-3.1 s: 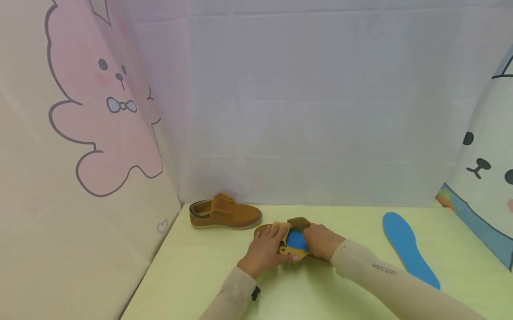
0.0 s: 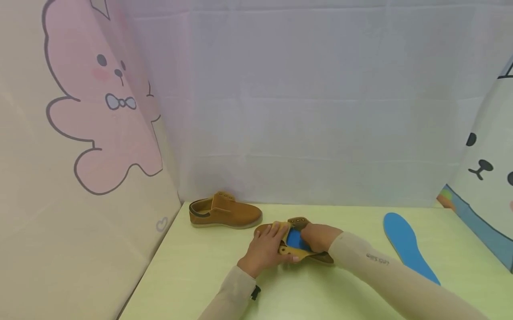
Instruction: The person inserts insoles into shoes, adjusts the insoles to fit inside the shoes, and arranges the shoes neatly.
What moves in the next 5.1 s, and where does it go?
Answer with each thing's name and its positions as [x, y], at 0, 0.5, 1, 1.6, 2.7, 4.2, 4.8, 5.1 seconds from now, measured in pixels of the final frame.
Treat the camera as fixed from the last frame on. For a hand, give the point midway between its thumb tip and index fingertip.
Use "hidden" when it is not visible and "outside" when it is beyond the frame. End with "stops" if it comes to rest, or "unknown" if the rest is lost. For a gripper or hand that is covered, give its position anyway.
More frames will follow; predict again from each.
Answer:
blue insole: [297, 239] [296, 239] [292, 238] [293, 238] [296, 241] [311, 245] stops
right hand: [309, 246] [308, 247] [298, 248] [299, 251] [304, 250] [297, 228] [298, 228] [302, 217]

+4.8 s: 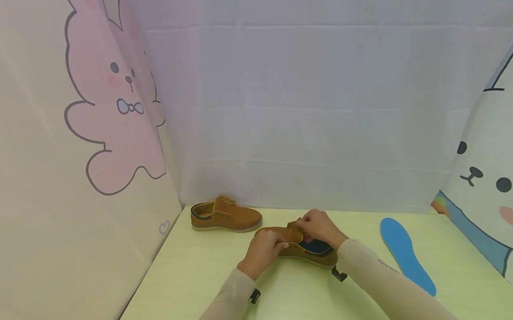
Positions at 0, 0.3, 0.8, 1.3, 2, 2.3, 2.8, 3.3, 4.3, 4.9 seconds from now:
brown leather shoe: [297, 247] [297, 247] [297, 247] [296, 247] [297, 243] [301, 232] [304, 223] stops
blue insole: [313, 246] [313, 246] [313, 246] [303, 242] [304, 239] [311, 229] [314, 219] [315, 218] [315, 217] [322, 219]
left hand: [287, 245] [287, 244] [288, 243] [285, 245] [275, 243] [272, 242] [272, 242] [273, 242] [271, 242] [258, 231]
right hand: [298, 230] [301, 219] [303, 235] [302, 240] [304, 236] [309, 227] [313, 218] [314, 215] [315, 216] [324, 214]

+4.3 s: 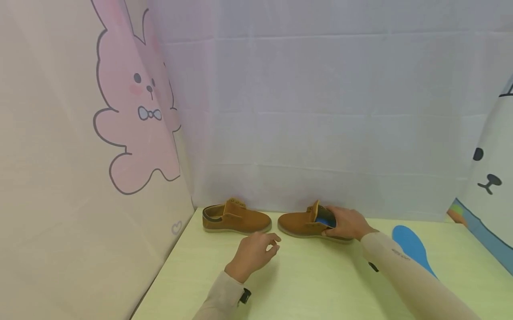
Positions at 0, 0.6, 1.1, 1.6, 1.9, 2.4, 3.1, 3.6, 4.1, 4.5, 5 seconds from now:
brown leather shoe: [236, 220] [236, 220] [236, 220] [236, 220] [236, 220] [236, 220] [237, 218] [234, 220] [234, 222] [240, 218] [263, 234]
left hand: [279, 244] [266, 232] [248, 218] [233, 211] [228, 209] [227, 211] [224, 219] [222, 223] [222, 224] [228, 223] [248, 237]
right hand: [324, 220] [333, 219] [331, 216] [342, 217] [344, 219] [346, 221] [344, 224] [341, 228] [343, 225] [345, 226] [351, 228]

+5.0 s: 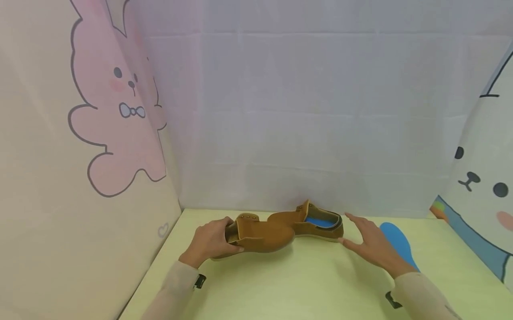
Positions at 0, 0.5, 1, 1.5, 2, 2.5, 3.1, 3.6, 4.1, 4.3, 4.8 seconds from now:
brown leather shoe: [253, 236] [275, 254] [285, 265] [285, 264] [283, 264] [283, 264] [284, 266] [287, 277] [290, 280] stops
left hand: [238, 239] [258, 253] [269, 261] [268, 262] [250, 265] [250, 267] [253, 276] [259, 303] outside [278, 314] [281, 264]
right hand: [341, 226] [339, 230] [338, 232] [335, 240] [325, 253] [314, 263] [317, 261] [315, 252] [305, 253] [307, 253] [304, 273]

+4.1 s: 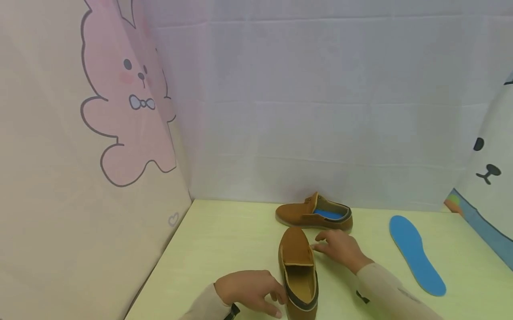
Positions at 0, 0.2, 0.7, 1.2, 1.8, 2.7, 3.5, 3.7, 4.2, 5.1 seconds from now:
brown leather shoe: [298, 271] [301, 272] [301, 273] [300, 270] [304, 267] [299, 254] [295, 250] stops
left hand: [283, 311] [286, 304] [289, 256] [290, 261] [286, 257] [276, 242] [307, 252] [303, 248] [286, 230] [278, 230]
right hand: [313, 245] [315, 246] [312, 265] [304, 283] [319, 277] [314, 256] [308, 247] [308, 245] [309, 231] [301, 232]

